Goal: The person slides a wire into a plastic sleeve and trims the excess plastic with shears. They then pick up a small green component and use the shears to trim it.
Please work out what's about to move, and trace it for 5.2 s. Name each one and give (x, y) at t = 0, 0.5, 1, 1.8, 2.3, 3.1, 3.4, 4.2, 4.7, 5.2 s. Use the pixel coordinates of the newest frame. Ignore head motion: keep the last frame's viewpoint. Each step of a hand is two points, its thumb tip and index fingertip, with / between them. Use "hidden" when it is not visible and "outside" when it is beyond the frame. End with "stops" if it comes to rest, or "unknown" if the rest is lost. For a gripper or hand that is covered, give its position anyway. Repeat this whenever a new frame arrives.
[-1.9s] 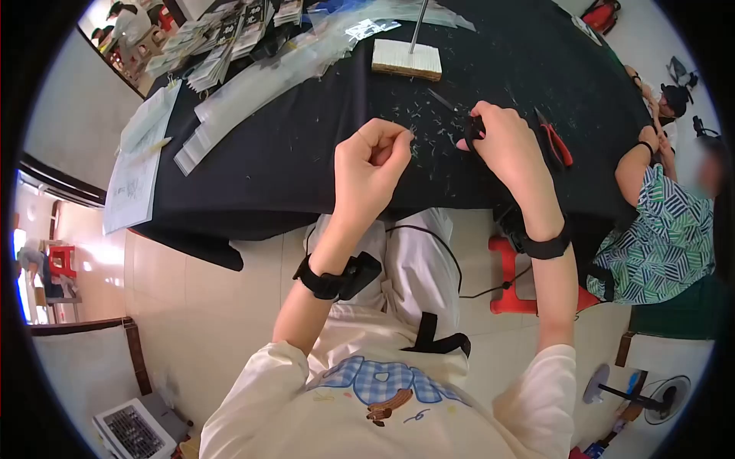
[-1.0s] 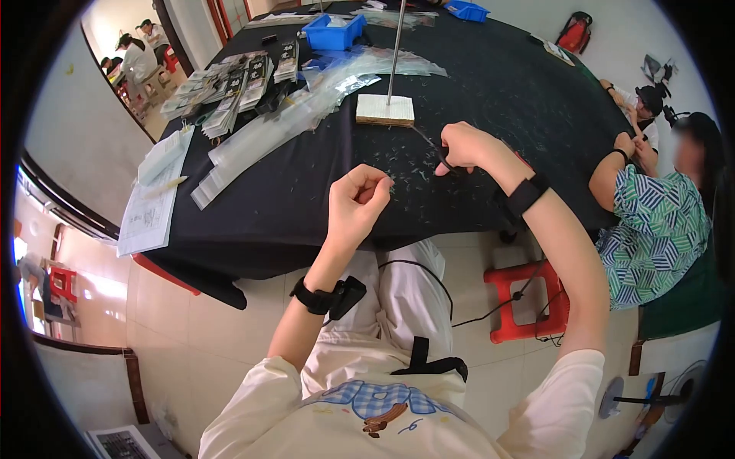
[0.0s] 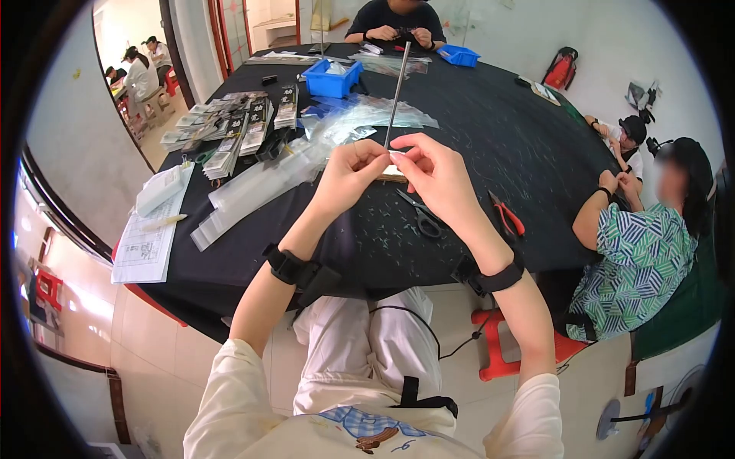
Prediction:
thin wire leader: (389, 153) (400, 148) (406, 146) (401, 118) (395, 63) (399, 86) (398, 81) (397, 86) (396, 89) hidden
left hand: (387, 157)/(390, 161) (388, 145)/(394, 148) (396, 147)/(399, 142) (381, 122)/(389, 112) (347, 92)/(357, 91) (383, 135)/(385, 132) (386, 129)/(385, 125) (391, 137)/(392, 130) (385, 137)/(390, 126) (345, 129)/(377, 116)
right hand: (396, 159)/(395, 148) (417, 145)/(415, 142) (415, 141)/(406, 148) (414, 118)/(407, 125) (416, 30)/(416, 34) (410, 42)/(415, 47) (412, 36)/(415, 40) (407, 45)/(413, 46) (406, 55)/(413, 57) (321, 140)/(325, 127)

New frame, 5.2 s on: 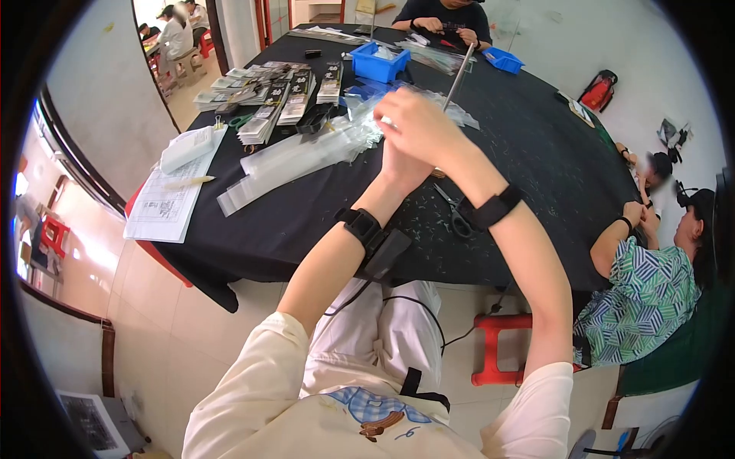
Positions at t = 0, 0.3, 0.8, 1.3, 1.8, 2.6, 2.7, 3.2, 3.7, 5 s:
clear plastic sleeve: hidden hidden (298, 179) (323, 152) (543, 105) (524, 69) (520, 72) (513, 35) (532, 50) (518, 16)
left hand: (398, 116)/(431, 109) (411, 121)/(438, 119) stops
right hand: (374, 124)/(380, 111) (346, 170)/(338, 159) (321, 182)/(312, 178) (315, 155)/(312, 151) (531, 139)/(522, 119) (529, 57)/(522, 58) (519, 54)/(517, 56) (507, 31)/(501, 35) (509, 39)/(511, 42) (479, 25)/(488, 34)

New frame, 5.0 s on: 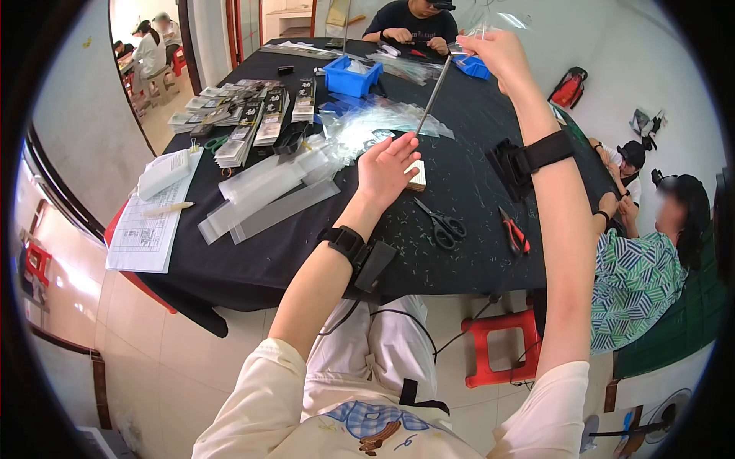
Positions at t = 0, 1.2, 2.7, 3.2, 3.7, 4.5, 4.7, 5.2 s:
clear plastic sleeve: (494, 26) (481, 24) (481, 30) (487, 29) (494, 30) (478, 41) (474, 41) (458, 53)
right hand: (456, 37)/(464, 45) (450, 38)/(463, 45) (454, 41)/(465, 53) (453, 43)/(466, 55) (453, 41)/(467, 54) (453, 43)/(459, 54) (449, 46)/(458, 60) (432, 64)/(448, 78)

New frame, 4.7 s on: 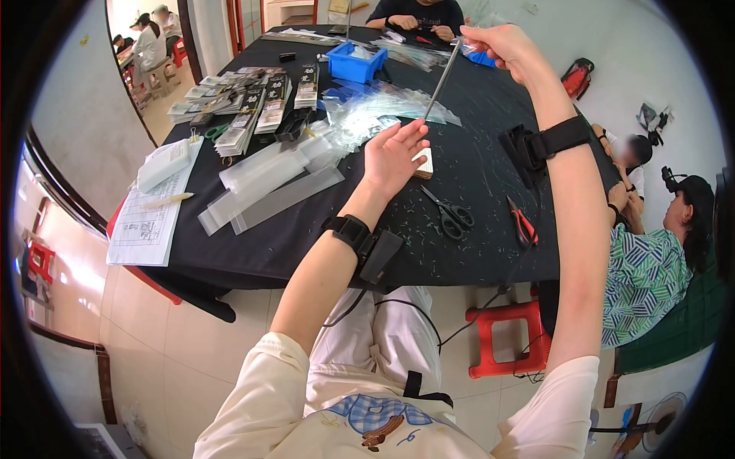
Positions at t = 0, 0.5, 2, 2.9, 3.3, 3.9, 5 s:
clear plastic sleeve: (485, 25) (467, 38) (443, 79) (472, 28) outside hidden hidden
left hand: (397, 124)/(421, 121) (398, 124)/(422, 121) (386, 126)/(404, 121) (387, 126)/(404, 121) (392, 129)/(409, 125) stops
right hand: (458, 30)/(467, 45) (441, 48)/(457, 63) (460, 43)/(462, 47) outside outside (379, 79)/(401, 70) outside

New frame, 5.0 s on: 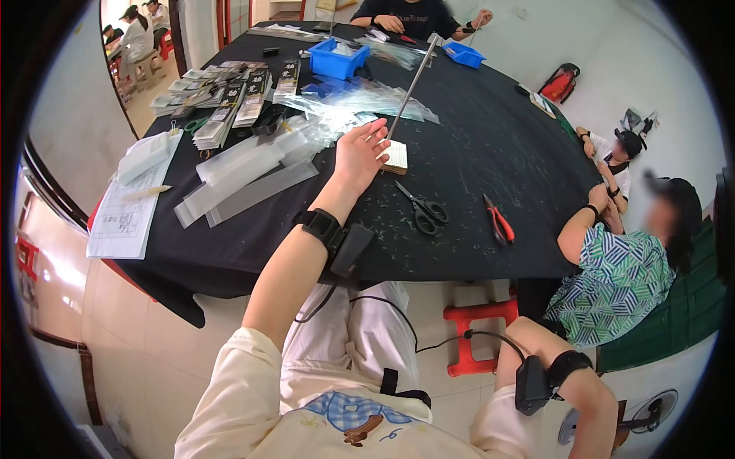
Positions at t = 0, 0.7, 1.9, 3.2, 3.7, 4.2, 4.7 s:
thin green line: hidden hidden (464, 186) (440, 183) (455, 177) (445, 187) (447, 183)
left hand: (368, 125)/(385, 122) (370, 126)/(386, 122) (377, 126)/(393, 123) (419, 178)/(424, 182) (433, 178)/(439, 183) (434, 186)/(438, 189) (431, 174)/(434, 183)
right hand: outside (492, 196)/(490, 197) (465, 188)/(467, 193) (450, 192)/(451, 191) (469, 181)/(466, 181) (448, 191)/(450, 191) (457, 190)/(458, 189)

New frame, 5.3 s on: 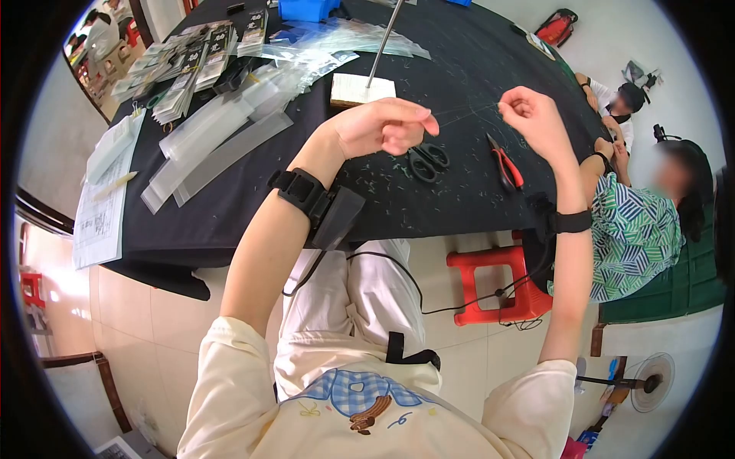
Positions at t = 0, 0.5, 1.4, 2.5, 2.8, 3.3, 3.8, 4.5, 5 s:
thin green line: (465, 115) (440, 97) (379, 161) (445, 141) (441, 142) (439, 144) (450, 150) (448, 167) (402, 184)
left hand: (425, 113)/(430, 136) (390, 59)/(400, 41) (407, 64)/(435, 67) (442, 139)/(444, 139) (439, 147)/(438, 147) (436, 146)/(433, 148) (440, 143)/(437, 148) (439, 163)/(436, 165) (394, 182)/(395, 188)
right hand: (501, 108)/(503, 107) (456, 111)/(457, 112) (386, 195)/(391, 191) (457, 150)/(458, 151) (457, 153)/(458, 154) (449, 153)/(455, 155) (469, 168)/(470, 157) (459, 176)/(459, 160) (406, 192)/(404, 181)

